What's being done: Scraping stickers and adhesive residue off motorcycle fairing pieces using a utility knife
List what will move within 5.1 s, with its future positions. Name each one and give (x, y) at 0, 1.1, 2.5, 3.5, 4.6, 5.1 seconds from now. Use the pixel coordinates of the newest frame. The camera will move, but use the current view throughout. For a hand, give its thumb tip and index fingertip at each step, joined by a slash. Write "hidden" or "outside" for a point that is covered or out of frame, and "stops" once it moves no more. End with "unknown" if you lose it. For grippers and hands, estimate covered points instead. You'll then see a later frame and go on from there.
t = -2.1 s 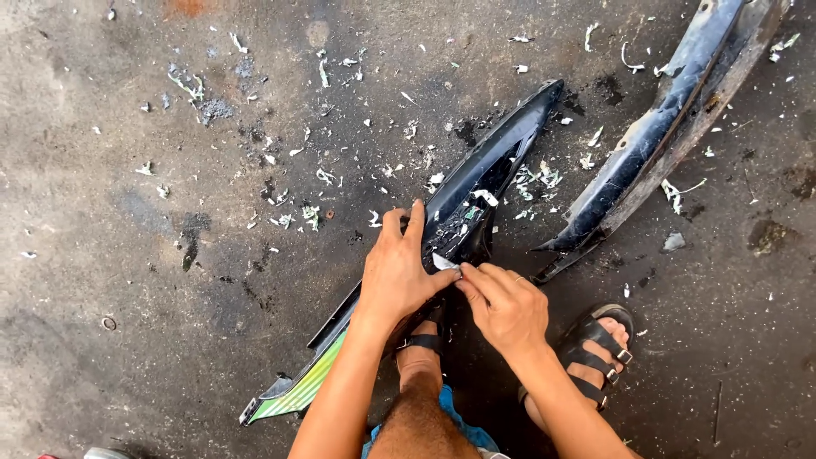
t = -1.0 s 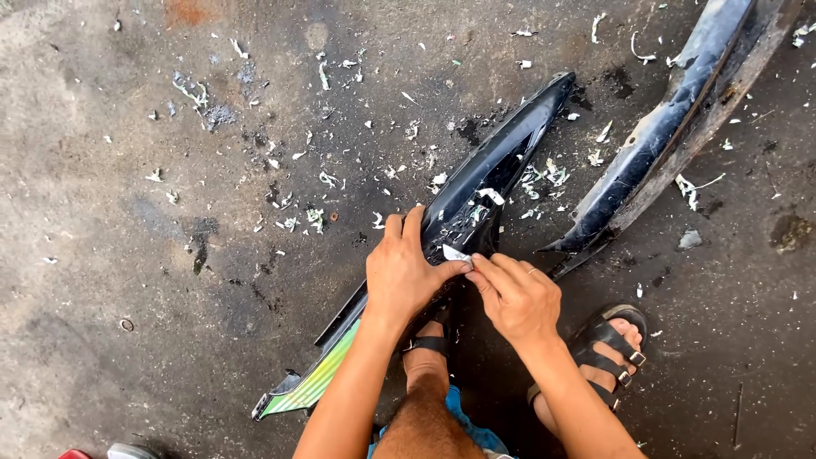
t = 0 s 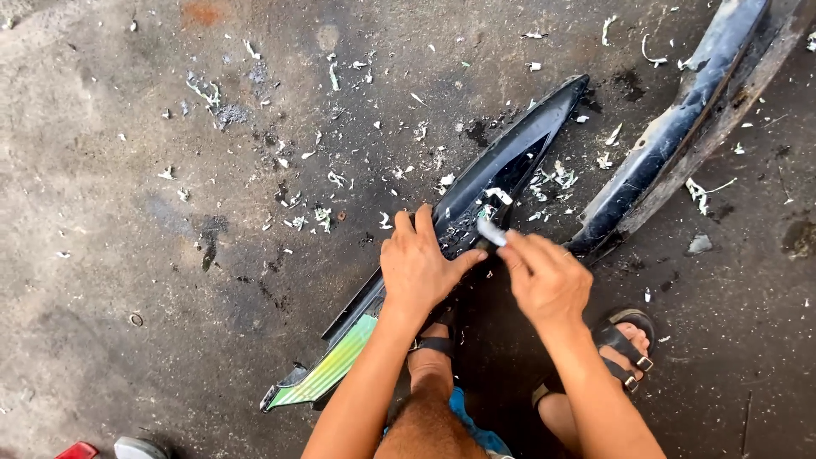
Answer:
orange utility knife: (501, 238) (486, 248) (492, 247) (492, 251) (483, 266) (505, 228)
left hand: (481, 264)/(425, 210) (475, 276)/(433, 200) (475, 277)/(438, 201) (477, 276)/(440, 200) (466, 285)/(446, 202) (468, 284)/(446, 202)
right hand: (502, 254)/(506, 242) (488, 255)/(493, 246) (498, 251)/(503, 239) (499, 256)/(503, 245) (487, 272)/(492, 260) (501, 244)/(508, 235)

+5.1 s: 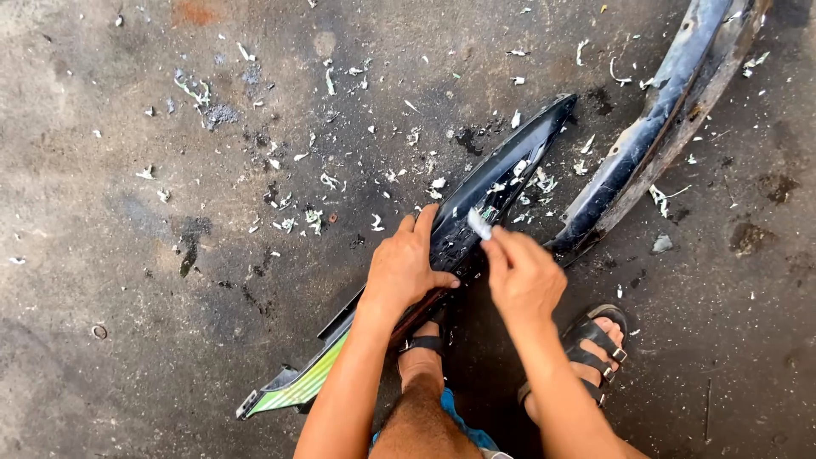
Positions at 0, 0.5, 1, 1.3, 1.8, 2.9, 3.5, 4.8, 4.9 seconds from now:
black fairing with green striped sticker: (445, 245) (443, 237) (445, 238) (446, 242) (447, 238) (448, 238) (452, 234) (462, 209) (459, 213)
orange utility knife: (486, 232) (464, 256) (469, 257) (490, 228) (470, 253) (483, 230) (494, 224) (510, 199) (486, 225)
left hand: (453, 287)/(430, 208) (455, 287)/(431, 203) (456, 286)/(431, 199) (458, 288)/(431, 201) (460, 284)/(434, 199) (461, 282)/(427, 193) (461, 276)/(426, 206) (473, 248)/(441, 173) (471, 245)/(441, 170)
right hand: (483, 248)/(489, 239) (467, 263)/(472, 253) (472, 267)/(476, 258) (486, 245)/(490, 240) (474, 260)/(478, 251) (490, 239)/(494, 232) (495, 237)/(497, 230) (510, 211)/(511, 212) (490, 228)/(492, 223)

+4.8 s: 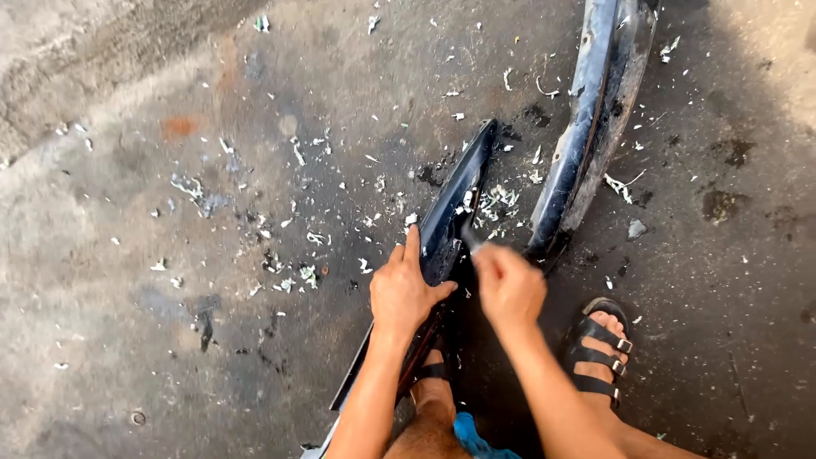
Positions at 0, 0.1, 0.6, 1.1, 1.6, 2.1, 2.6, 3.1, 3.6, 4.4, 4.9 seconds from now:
black fairing with green striped sticker: (435, 261) (433, 265) (434, 269) (433, 272) (429, 275) (427, 276) (428, 280) (429, 291) (430, 291) (425, 288) (421, 292)
orange utility knife: (476, 244) (458, 272) (462, 258) (462, 265) (476, 232) (478, 240) (482, 248) (483, 242) (475, 270) (504, 220) (481, 263)
left hand: (452, 295)/(410, 233) (450, 292)/(409, 230) (451, 295)/(410, 232) (451, 299)/(410, 237) (452, 298)/(411, 237) (451, 296)/(411, 238) (450, 296)/(411, 239) (415, 257)/(415, 248) (411, 253)/(415, 254) (405, 256)/(410, 253) (390, 266)/(387, 249)
right hand: (477, 255)/(480, 256) (462, 274)/(463, 268) (462, 268)/(467, 261) (462, 274)/(466, 266) (478, 248)/(482, 242) (478, 250)/(480, 243) (479, 252)/(483, 257) (472, 258)/(480, 266) (473, 274)/(482, 283) (495, 225)/(505, 237) (476, 256)/(499, 255)

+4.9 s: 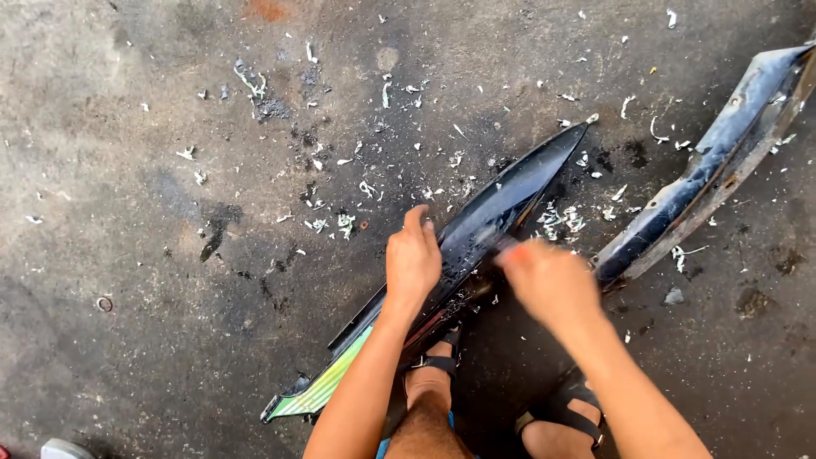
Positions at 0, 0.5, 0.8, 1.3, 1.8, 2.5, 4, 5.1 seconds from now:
black fairing with green striped sticker: (447, 264) (429, 286) (430, 290) (432, 291) (440, 285) (501, 206) (494, 205) (481, 200)
orange utility knife: (514, 255) (489, 276) (483, 283) (491, 286) (447, 333) (505, 285) (464, 331) (458, 325)
left hand: (426, 228)/(424, 209) (403, 279)/(407, 278) (401, 282)/(399, 282) (407, 285)/(398, 294) (411, 277)/(402, 287) (431, 287)/(433, 267) (441, 351)/(403, 273) (442, 336)/(401, 269)
right hand: (514, 246)/(533, 253) (486, 283)/(495, 300) (480, 296)/(493, 314) (477, 297)/(490, 317) (448, 329)/(465, 341) (491, 279)/(492, 304) (460, 348)/(450, 331) (454, 335)/(448, 321)

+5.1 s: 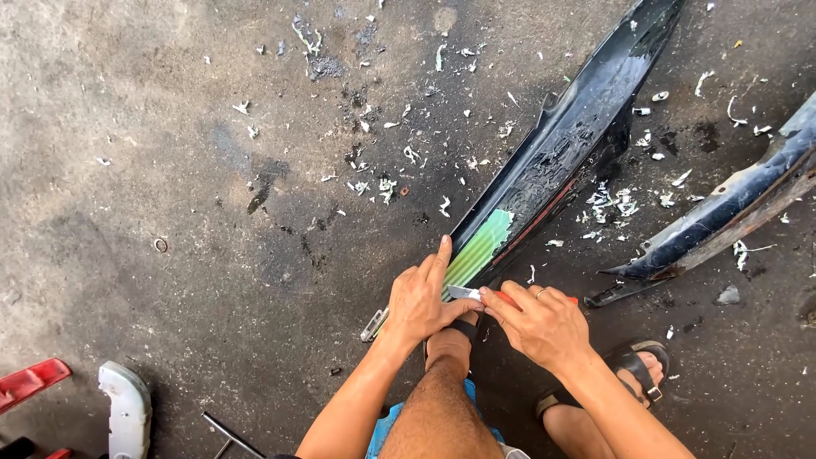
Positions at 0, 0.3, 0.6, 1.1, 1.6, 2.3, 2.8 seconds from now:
orange utility knife: (497, 297) (501, 297) (495, 289) (503, 277) (510, 277) (484, 305) (496, 285)
left hand: (479, 306)/(446, 235) (483, 304)/(445, 236) (487, 297)/(441, 238) (497, 289)/(439, 257) (491, 294)/(431, 244) (472, 313)/(446, 244) (489, 289)/(437, 235)
right hand: (492, 306)/(487, 292) (496, 305)/(490, 289) (497, 298)/(499, 290) (504, 287)/(506, 275) (504, 285)/(511, 272) (486, 313)/(484, 294) (494, 293)/(498, 281)

